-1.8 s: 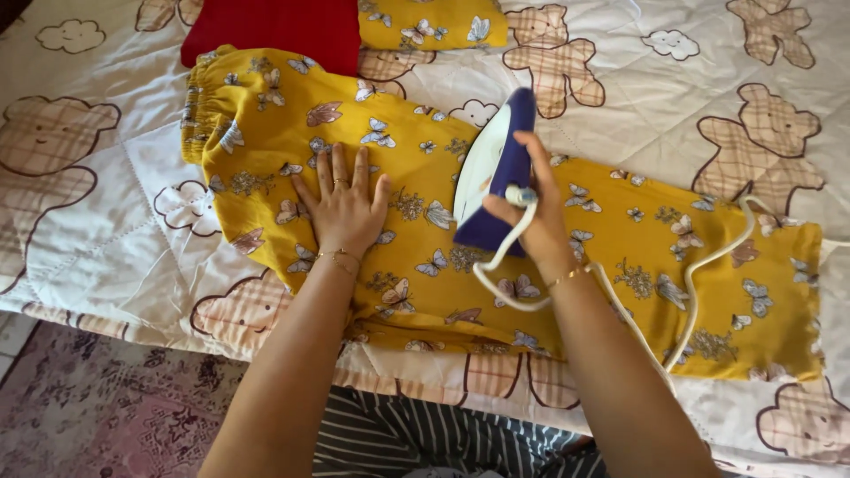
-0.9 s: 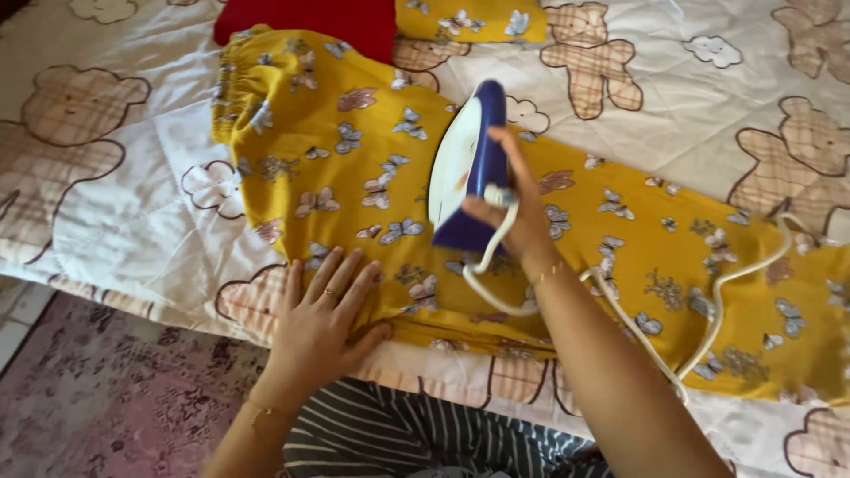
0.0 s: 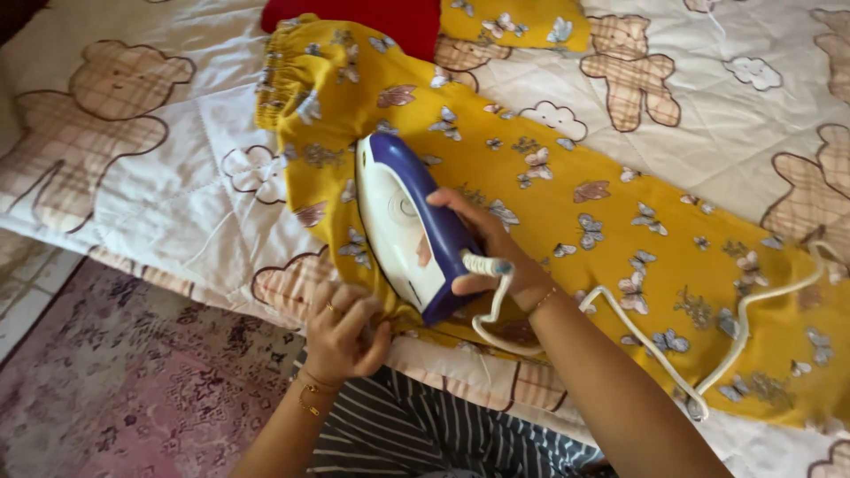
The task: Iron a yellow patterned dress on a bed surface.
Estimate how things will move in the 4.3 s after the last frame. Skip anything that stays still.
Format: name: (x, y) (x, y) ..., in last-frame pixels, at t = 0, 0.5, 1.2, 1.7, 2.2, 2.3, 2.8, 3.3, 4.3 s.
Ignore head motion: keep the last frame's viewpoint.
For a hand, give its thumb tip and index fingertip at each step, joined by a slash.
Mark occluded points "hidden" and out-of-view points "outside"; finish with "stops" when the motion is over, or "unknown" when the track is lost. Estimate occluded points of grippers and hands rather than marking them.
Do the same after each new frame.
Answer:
purple and white iron: (412, 228) (455, 284) (359, 199) (378, 244) (382, 225) (405, 246) (435, 177) (482, 266) (543, 194)
yellow butterfly-print garment with elastic waist: (491, 212) (495, 212) (488, 204) (491, 206) (494, 208) (494, 211) (513, 226) stops
left hand: (379, 315)/(376, 303) (316, 142)/(296, 123) (260, 129)/(228, 117) (263, 145)/(218, 128) (332, 121)/(348, 108) (345, 129)/(361, 113) (386, 167)/(379, 138) (396, 174)/(382, 139) (396, 175)/(383, 137)
right hand: (459, 300)/(431, 205) (540, 375)/(492, 269) (390, 263)/(367, 171) (411, 325)/(385, 225) (384, 304)/(379, 205) (409, 328)/(407, 228) (414, 232)/(435, 153) (469, 341)/(491, 249) (528, 220)/(570, 156)

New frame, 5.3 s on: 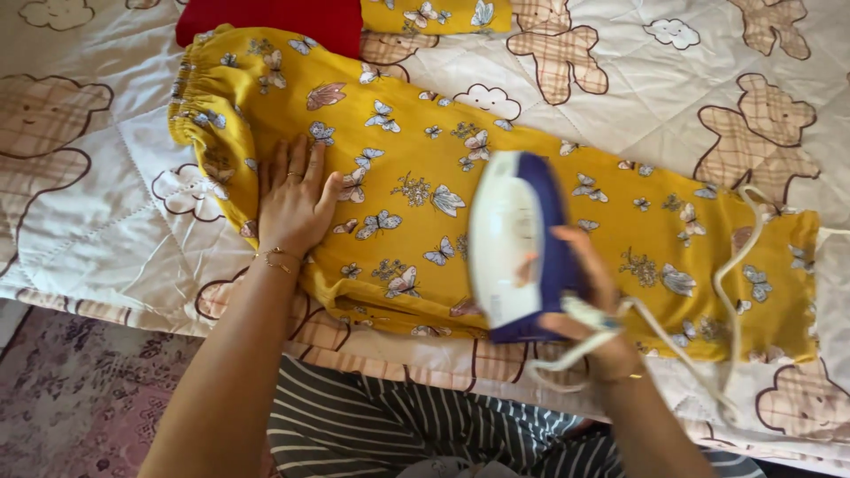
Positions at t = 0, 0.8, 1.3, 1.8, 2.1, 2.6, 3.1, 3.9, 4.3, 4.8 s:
purple and white iron: (523, 250) (509, 274) (739, 315) (768, 324) (598, 289) (407, 249) (599, 257) (735, 295) (495, 253) (453, 171)
right hand: (534, 323)/(549, 233) (499, 352)/(525, 263) (749, 378)/(800, 315) (790, 397)/(837, 329) (628, 386)/(636, 288) (385, 343)/(394, 243) (601, 332)/(622, 248) (760, 374)/(792, 298) (512, 339)/(516, 241) (428, 206)/(462, 137)

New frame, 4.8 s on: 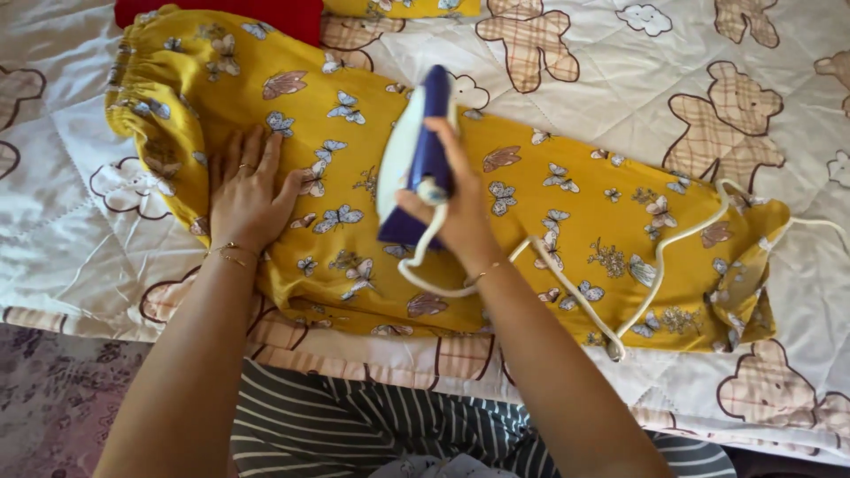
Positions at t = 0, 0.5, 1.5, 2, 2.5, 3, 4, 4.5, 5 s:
purple and white iron: (420, 162) (613, 186) (487, 222) (419, 162) (401, 157) (452, 172) (501, 169) (621, 227) (750, 277)
right hand: (395, 199)/(428, 126) (608, 207)/(654, 150) (521, 295)/(511, 200) (426, 212)/(431, 125) (400, 205)/(412, 120) (464, 220)/(472, 137) (511, 211)/(528, 135) (639, 285)/(661, 204) (781, 338)/(811, 264)

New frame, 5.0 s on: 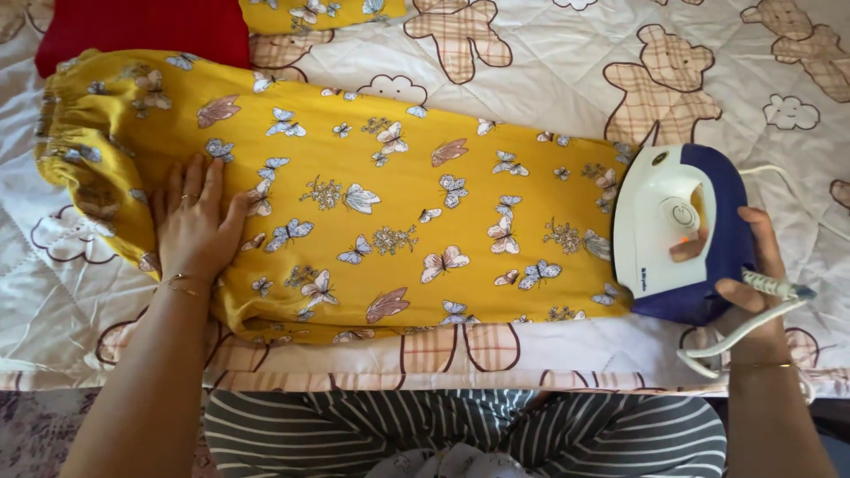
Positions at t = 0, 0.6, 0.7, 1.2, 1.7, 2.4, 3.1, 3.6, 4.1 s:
purple and white iron: (681, 232) (461, 258) (405, 271) (360, 285) (583, 257) (688, 272) (715, 297) outside outside
right hand: (714, 285)/(733, 212) (483, 351)/(488, 251) (421, 365)/(420, 264) (358, 394)/(361, 288) (599, 329)/(626, 242) (734, 353)/(758, 277) (753, 305)/(747, 276) outside outside

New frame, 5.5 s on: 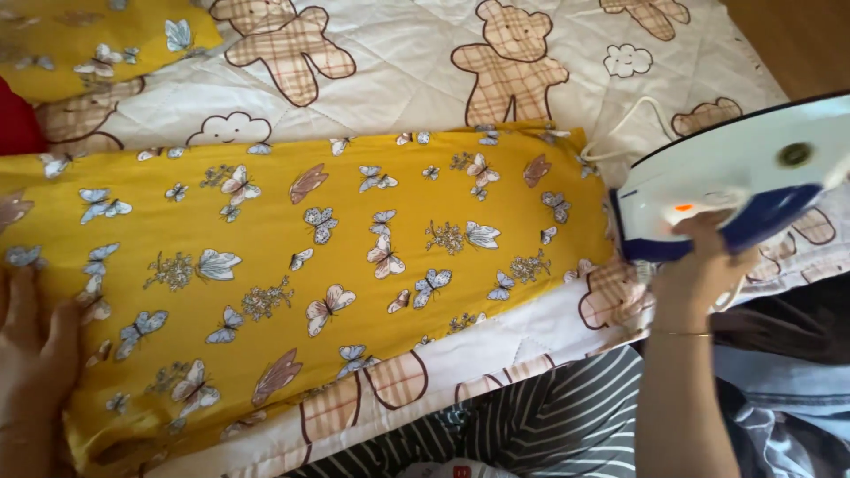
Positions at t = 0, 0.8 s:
purple and white iron: (730, 186) (738, 146)
left hand: (74, 300)/(26, 273) (75, 295)/(50, 279)
right hand: (700, 226)/(726, 214) (700, 175)/(721, 171)

